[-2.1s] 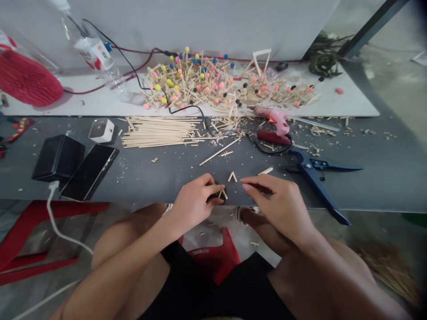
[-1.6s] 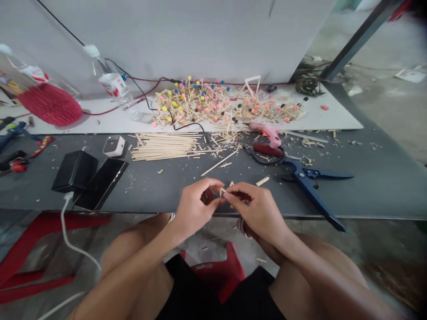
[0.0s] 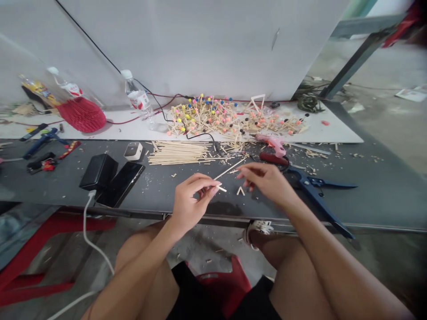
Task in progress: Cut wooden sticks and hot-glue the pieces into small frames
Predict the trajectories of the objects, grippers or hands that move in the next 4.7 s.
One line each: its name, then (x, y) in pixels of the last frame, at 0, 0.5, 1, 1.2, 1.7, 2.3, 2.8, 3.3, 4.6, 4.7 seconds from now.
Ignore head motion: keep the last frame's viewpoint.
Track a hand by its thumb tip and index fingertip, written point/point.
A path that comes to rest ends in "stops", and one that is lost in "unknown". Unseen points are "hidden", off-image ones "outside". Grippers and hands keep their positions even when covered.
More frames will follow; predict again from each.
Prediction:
V-shaped wooden stick piece: (221, 188) (222, 184) (218, 186) (220, 187) (221, 188) (221, 184) (220, 185) (214, 182) (222, 185) (223, 185)
V-shaped wooden stick piece: (240, 189) (225, 182) (223, 185) (224, 185) (225, 187) (227, 185) (225, 186) (223, 185) (238, 190) (239, 187)
left hand: (218, 188)/(221, 186) (218, 183)/(222, 176) (217, 181)/(220, 184) (219, 183)/(220, 186) (222, 185)/(222, 191) (226, 187)/(227, 185) (223, 184)/(224, 184) (214, 176)/(215, 185) (222, 180)/(221, 184) (222, 181)/(222, 186)
right hand: (243, 169)/(239, 168) (229, 184)/(226, 187) (228, 186)/(222, 184) (227, 187)/(221, 184) (230, 187)/(228, 188) (231, 184)/(229, 186) (230, 186)/(229, 189) (230, 186)/(229, 190) (241, 189)/(243, 189) (240, 186)/(242, 185)

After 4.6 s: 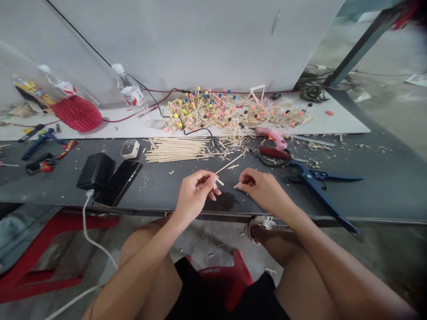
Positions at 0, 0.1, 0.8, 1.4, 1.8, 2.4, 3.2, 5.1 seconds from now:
V-shaped wooden stick piece: (219, 181) (220, 182) (226, 187) (224, 187) (226, 186) (226, 188) (226, 184) (225, 181)
V-shaped wooden stick piece: (237, 186) (238, 182) (229, 185) (228, 185) (229, 185) (229, 186) (229, 183) (240, 181)
left hand: (219, 176)/(219, 181) (219, 177)/(219, 182) (232, 186)/(230, 183) (229, 187)/(230, 181) (230, 188)/(229, 181) (228, 184)/(229, 179) (227, 183)/(227, 176) (223, 181)/(224, 180)
right hand: (240, 185)/(241, 184) (239, 182)/(240, 181) (230, 183)/(233, 182) (230, 185)/(227, 184) (230, 183)/(229, 187) (233, 181)/(231, 186) (233, 181)/(232, 182) (213, 263)/(219, 279)

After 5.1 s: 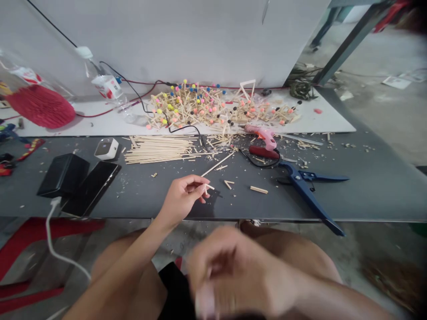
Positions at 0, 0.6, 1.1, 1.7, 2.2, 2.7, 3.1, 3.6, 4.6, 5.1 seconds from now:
V-shaped wooden stick piece: (209, 188) (208, 192) (201, 191) (204, 198) (199, 199) (191, 201) stops
short straight wooden stick piece: (259, 189) (250, 184) (219, 178) (247, 164) (217, 177) (191, 166) (192, 166) (191, 170) (195, 165) (196, 166)
pink hot glue gun: (264, 134) (264, 134) (264, 134) (264, 134) (264, 134) (264, 134) (264, 135) (281, 117) (251, 149) (247, 159)
left hand: (208, 186)/(209, 185) (207, 190)/(209, 187) (204, 188)/(202, 188) (199, 190)/(202, 192) (216, 183)/(217, 177) (197, 168)/(198, 168) (198, 171)/(199, 168) (197, 172)/(198, 171) (200, 168)/(202, 168) (201, 170)/(203, 168)
right hand: outside (256, 186)/(250, 185) (219, 181)/(221, 185) (244, 162)/(246, 155) (216, 174)/(220, 175) (284, 134)/(278, 137) (262, 139)/(277, 134) (274, 132)/(282, 126) (232, 164)/(236, 163) (233, 170)/(231, 165)

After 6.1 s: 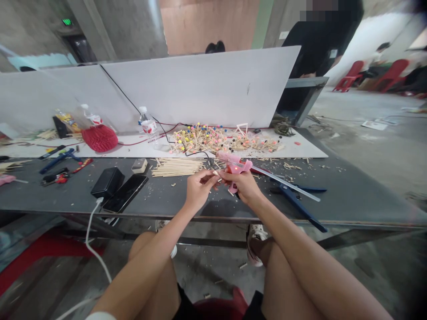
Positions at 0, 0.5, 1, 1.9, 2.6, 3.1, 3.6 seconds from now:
short straight wooden stick piece: (216, 173) (208, 169) (208, 166) stops
left hand: (220, 176)/(219, 177) (213, 170)/(212, 174) (209, 167)/(211, 170) (212, 168)/(212, 170) (212, 168)/(212, 170) (213, 168)/(213, 173) (213, 168)/(213, 174)
right hand: (221, 173)/(225, 176) (223, 169)/(225, 172) (228, 176)/(230, 177) (232, 177)/(234, 179) (233, 177)/(232, 178) (234, 177)/(237, 178) (234, 178)/(239, 179)

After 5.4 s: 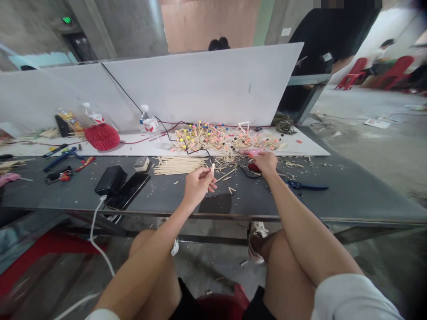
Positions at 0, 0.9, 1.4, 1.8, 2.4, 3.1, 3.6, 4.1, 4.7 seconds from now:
V-shaped wooden stick piece: (232, 190) (229, 189) (225, 191) (225, 189) (225, 171) (221, 170) stops
right hand: (254, 157)/(255, 156) (234, 192)/(227, 188) (229, 193)/(223, 185) (224, 194)/(224, 192) (224, 171)/(225, 173) stops

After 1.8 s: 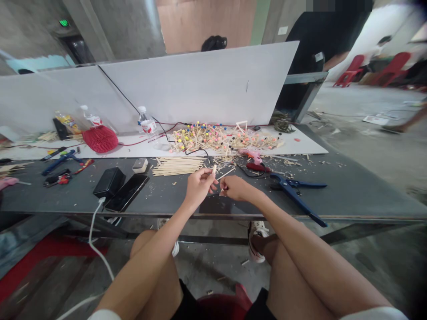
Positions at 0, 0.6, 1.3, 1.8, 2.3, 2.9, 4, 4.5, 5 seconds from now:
V-shaped wooden stick piece: (223, 188) (221, 171) (217, 170) (216, 169) (217, 169) (217, 169) (218, 178) (226, 188) (228, 187)
short straight wooden stick piece: (214, 170) (210, 167) (212, 169) (212, 169) (213, 170) (213, 170) (216, 180) (223, 192) (225, 192)
left hand: (218, 173)/(215, 175) (215, 170)/(212, 173) (217, 172)/(214, 174) (216, 172)/(214, 174) (218, 173)/(214, 175) (218, 173)/(215, 176) (223, 184)/(224, 184) (211, 242)/(210, 247) unknown
right hand: (223, 194)/(223, 192) (222, 171)/(223, 173) (221, 171)/(221, 172) (222, 170)/(221, 171) (222, 171)/(220, 172) (221, 171)/(220, 173) (222, 179)/(222, 180) (229, 190)/(228, 191) (229, 188)/(228, 189)

